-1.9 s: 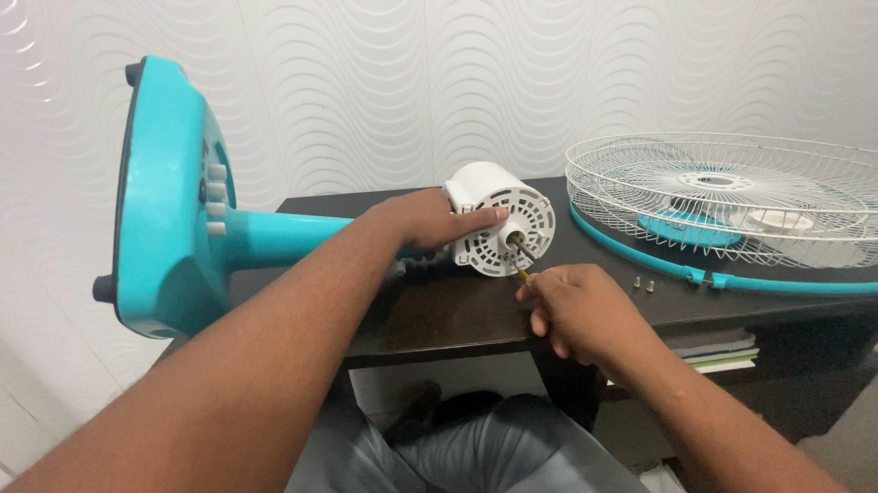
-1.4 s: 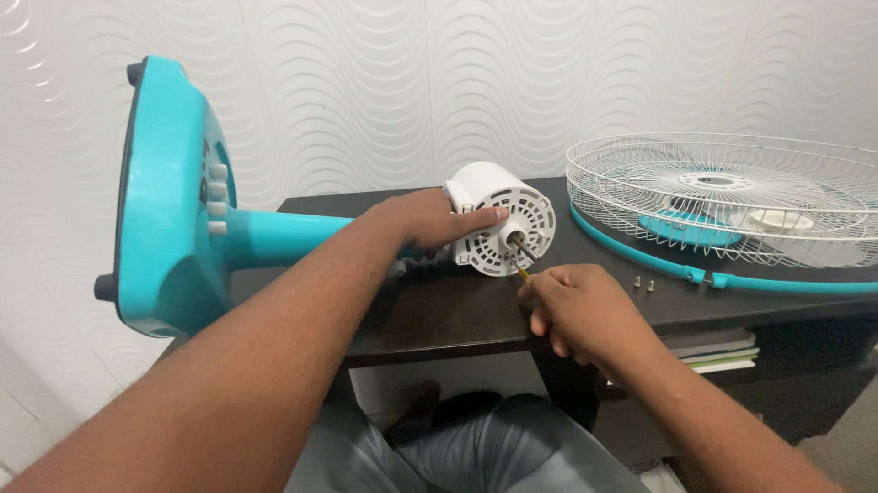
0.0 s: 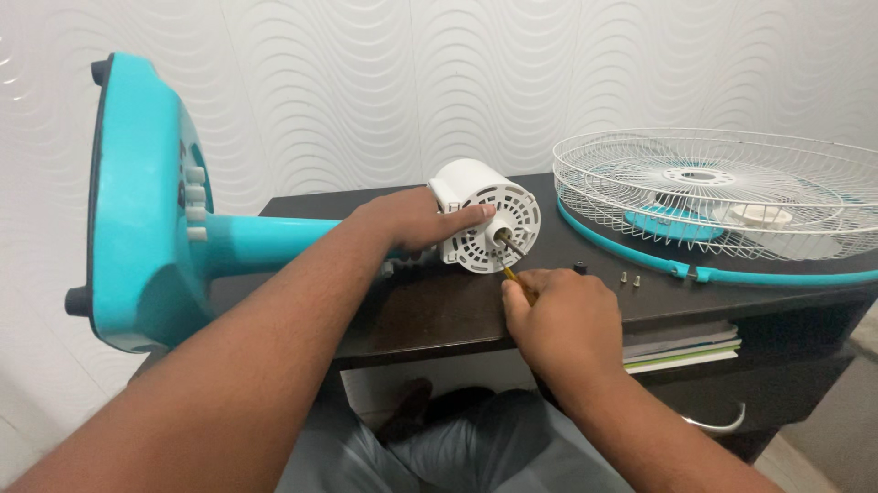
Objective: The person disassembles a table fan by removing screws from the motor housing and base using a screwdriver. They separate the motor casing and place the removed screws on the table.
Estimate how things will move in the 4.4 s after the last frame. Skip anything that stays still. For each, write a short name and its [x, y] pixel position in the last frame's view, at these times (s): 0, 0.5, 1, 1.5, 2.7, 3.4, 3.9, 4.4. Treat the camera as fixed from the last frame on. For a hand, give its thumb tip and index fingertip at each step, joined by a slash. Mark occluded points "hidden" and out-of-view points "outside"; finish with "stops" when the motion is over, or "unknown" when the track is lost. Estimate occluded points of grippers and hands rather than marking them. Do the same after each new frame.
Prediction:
left hand: [493, 216]/[449, 239] [492, 210]/[442, 246] [490, 212]/[455, 232] [495, 216]/[460, 224] stops
right hand: [507, 282]/[516, 279] [511, 288]/[523, 290] [506, 284]/[519, 286] [524, 268]/[500, 275] [525, 263]/[529, 283] [517, 284]/[518, 270] [520, 279]/[527, 268] [523, 261]/[535, 273]

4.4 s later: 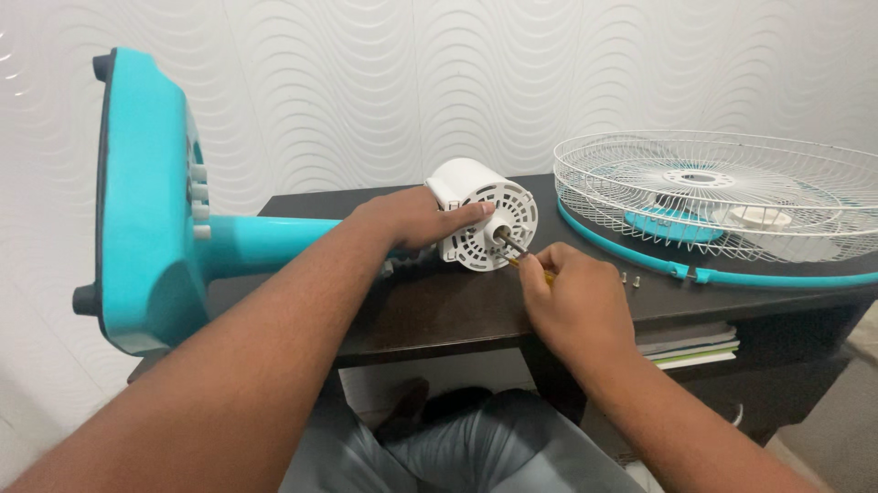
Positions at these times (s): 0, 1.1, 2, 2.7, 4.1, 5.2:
yellow-handled screwdriver: [528, 270] [534, 277] [530, 271] [532, 277] [525, 224] [525, 219]
right hand: [527, 261]/[538, 272] [523, 278]/[527, 268] [531, 263]/[537, 270] [521, 281]/[524, 266] [487, 248]/[509, 249] [489, 258]/[509, 252]

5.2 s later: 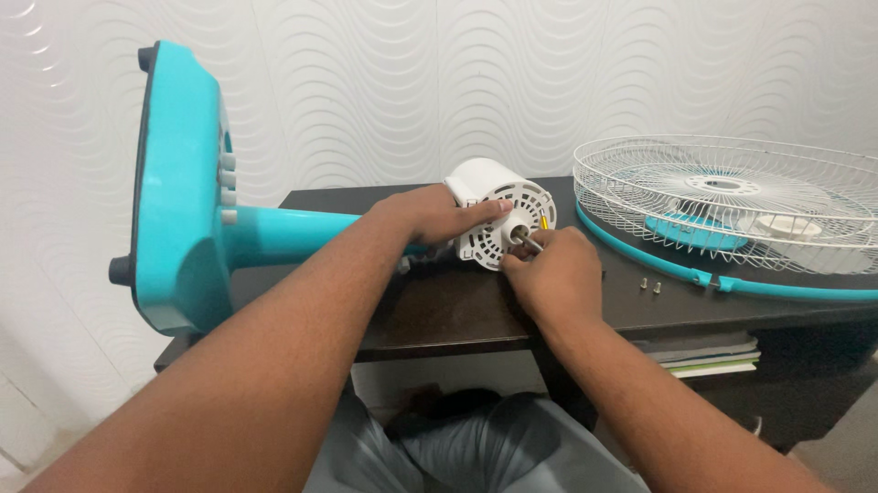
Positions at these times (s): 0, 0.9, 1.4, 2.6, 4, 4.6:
yellow-handled screwdriver: [543, 222] [696, 215] [731, 245] [709, 272] [527, 249] [528, 247]
right hand: [505, 260]/[525, 254] [662, 248]/[660, 231] [705, 271]/[702, 265] [676, 293]/[680, 288] [536, 235]/[549, 241] [538, 238]/[555, 253]

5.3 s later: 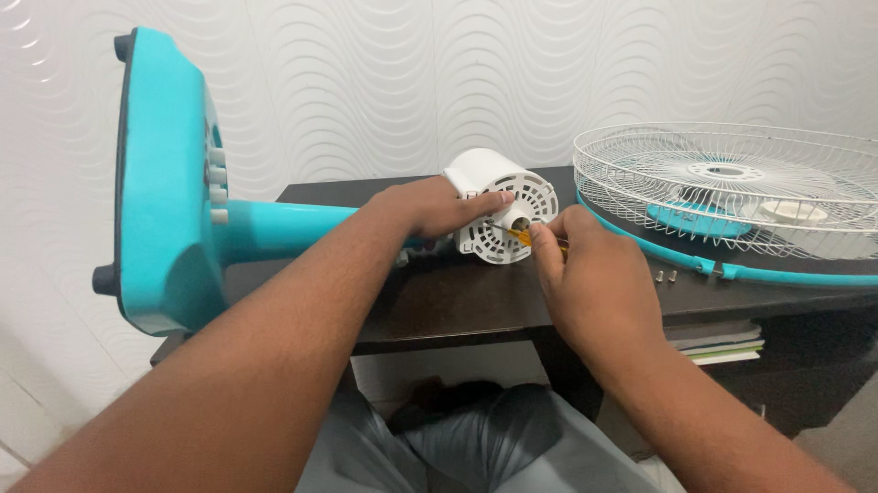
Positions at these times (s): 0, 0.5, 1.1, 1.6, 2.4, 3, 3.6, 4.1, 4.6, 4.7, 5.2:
yellow-handled screwdriver: [524, 237] [523, 239] [516, 234] [509, 226] [515, 233] [522, 235] [521, 230] [521, 232] [524, 233] [525, 229] [517, 232]
right hand: [534, 227]/[555, 246] [535, 229]/[553, 246] [514, 237]/[534, 241] [516, 223]/[543, 224] [504, 238]/[528, 226] [514, 234]/[536, 224] [518, 231]/[539, 226] [512, 241]/[534, 221] [516, 234]/[531, 227] [521, 238]/[529, 226] [510, 240]/[523, 228]

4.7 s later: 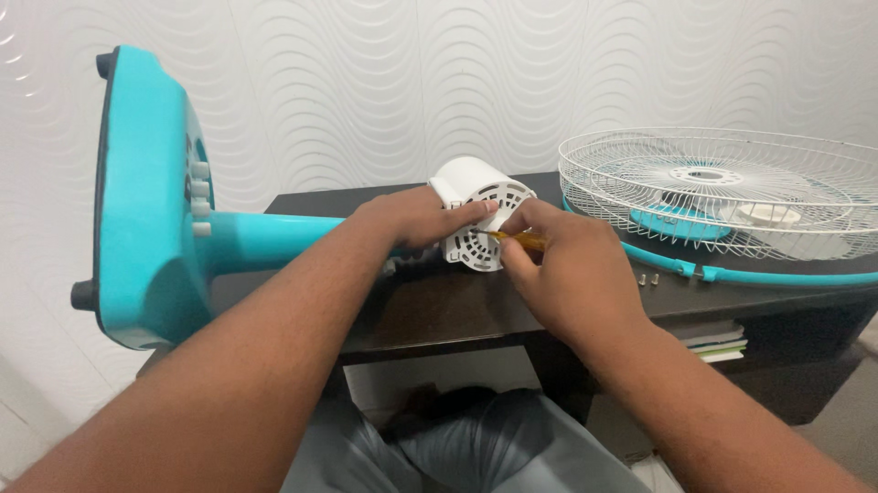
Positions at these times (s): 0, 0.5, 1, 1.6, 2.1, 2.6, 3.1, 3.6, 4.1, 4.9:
left hand: [493, 209]/[460, 229] [493, 211]/[462, 221] [496, 211]/[471, 216] [497, 212]/[464, 218] [494, 213]/[462, 223] [494, 214]/[459, 222] [493, 214]/[456, 226] [494, 212]/[464, 216] stops
right hand: [506, 247]/[514, 235] [496, 249]/[508, 237] [496, 247]/[508, 232] [503, 250]/[507, 232] [503, 250]/[499, 231] [501, 252]/[502, 233] [502, 250]/[502, 232] [504, 262]/[498, 241] [502, 259]/[500, 238] [518, 237]/[530, 203]

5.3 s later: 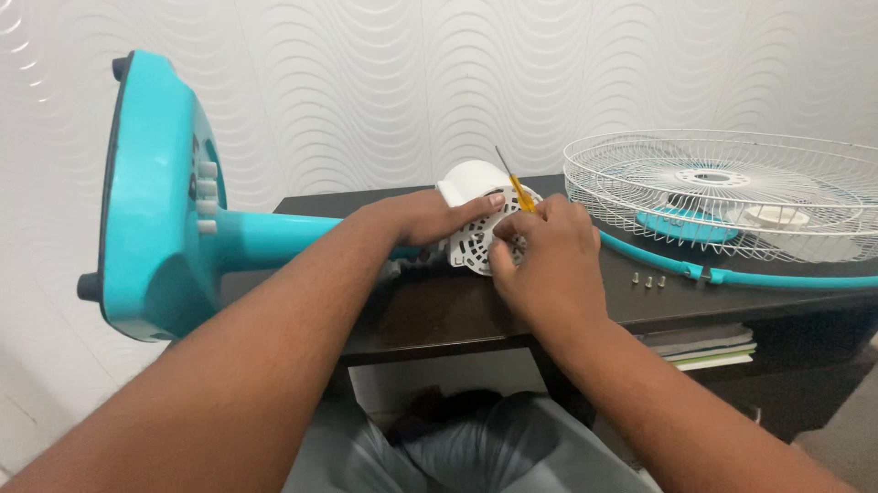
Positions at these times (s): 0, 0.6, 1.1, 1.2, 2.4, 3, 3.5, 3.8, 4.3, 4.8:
yellow-handled screwdriver: [520, 193] [497, 190] [499, 188] [498, 189] [521, 176] [725, 191] [715, 246] [709, 246] [709, 244] [658, 222]
left hand: [499, 198]/[464, 224] [490, 201]/[481, 210] [491, 200]/[472, 215] [491, 200]/[471, 215] [498, 199]/[480, 210] [498, 200]/[469, 224] [500, 199]/[459, 240] [501, 199]/[460, 239] [500, 198]/[466, 235] [500, 200]/[468, 237]
right hand: [498, 244]/[500, 236] [479, 245]/[488, 227] [483, 246]/[490, 221] [481, 245]/[488, 226] [484, 229]/[496, 218] [672, 237]/[666, 219] [682, 286]/[687, 274] [682, 288]/[683, 276] [685, 295]/[690, 283] [608, 263]/[619, 244]

